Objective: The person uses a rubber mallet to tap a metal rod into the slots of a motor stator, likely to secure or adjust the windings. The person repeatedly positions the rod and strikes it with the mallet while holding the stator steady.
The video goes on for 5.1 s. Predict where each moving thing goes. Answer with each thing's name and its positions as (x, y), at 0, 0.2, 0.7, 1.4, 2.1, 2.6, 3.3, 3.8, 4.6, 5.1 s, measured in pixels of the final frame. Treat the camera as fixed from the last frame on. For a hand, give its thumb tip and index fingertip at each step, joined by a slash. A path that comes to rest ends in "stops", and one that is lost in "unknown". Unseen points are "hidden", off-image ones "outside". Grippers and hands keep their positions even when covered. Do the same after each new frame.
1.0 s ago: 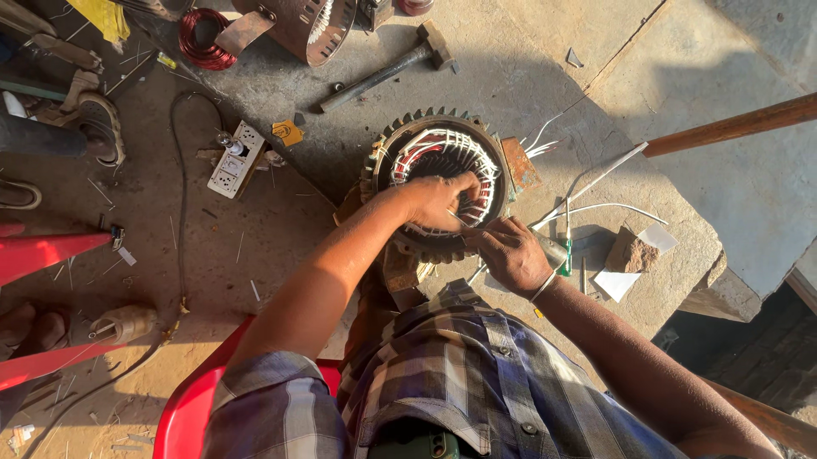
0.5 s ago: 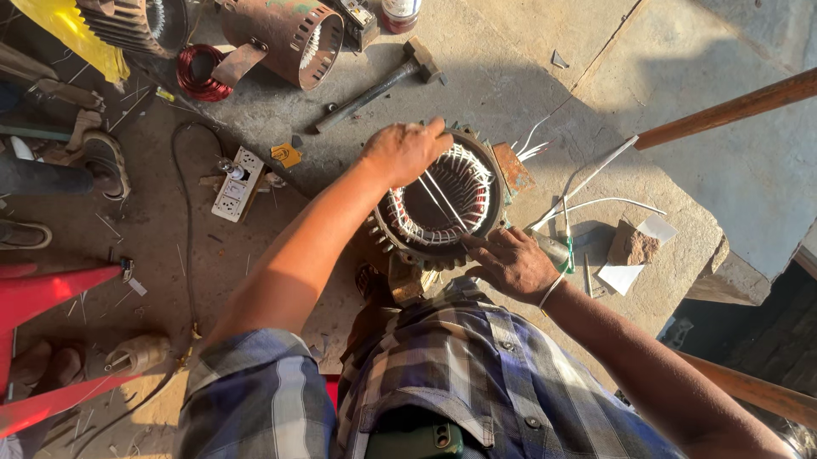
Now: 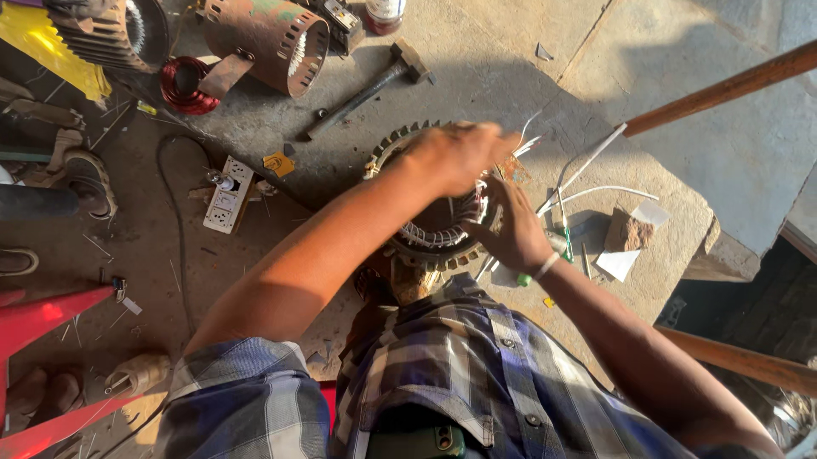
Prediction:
rubber mallet with green handle: (527, 274) (527, 274) (527, 274) (699, 253) (580, 210) (573, 190) (692, 165) (593, 113) (371, 43) (166, 2)
white binding cord: (448, 206) (452, 208) (460, 212) (462, 218) (475, 224) (480, 227) (474, 220) (495, 250) (515, 258) hidden
left hand: (482, 154)/(504, 152) (518, 189)/(569, 157) (429, 203)/(422, 206) (425, 212)/(415, 208) (439, 218)/(420, 218) (443, 217)/(424, 220) (472, 221)/(473, 230) (514, 276)/(523, 282) (529, 281)/(531, 289) (532, 289)/(534, 289)
right hand: (468, 233)/(471, 212) (485, 212)/(482, 207) (541, 241)/(563, 236) (567, 276)/(540, 278) (510, 292)/(488, 290) (508, 301)/(510, 295) (585, 267)/(580, 263) (547, 211)/(545, 191) (503, 176)/(507, 185) (467, 227)/(498, 234)

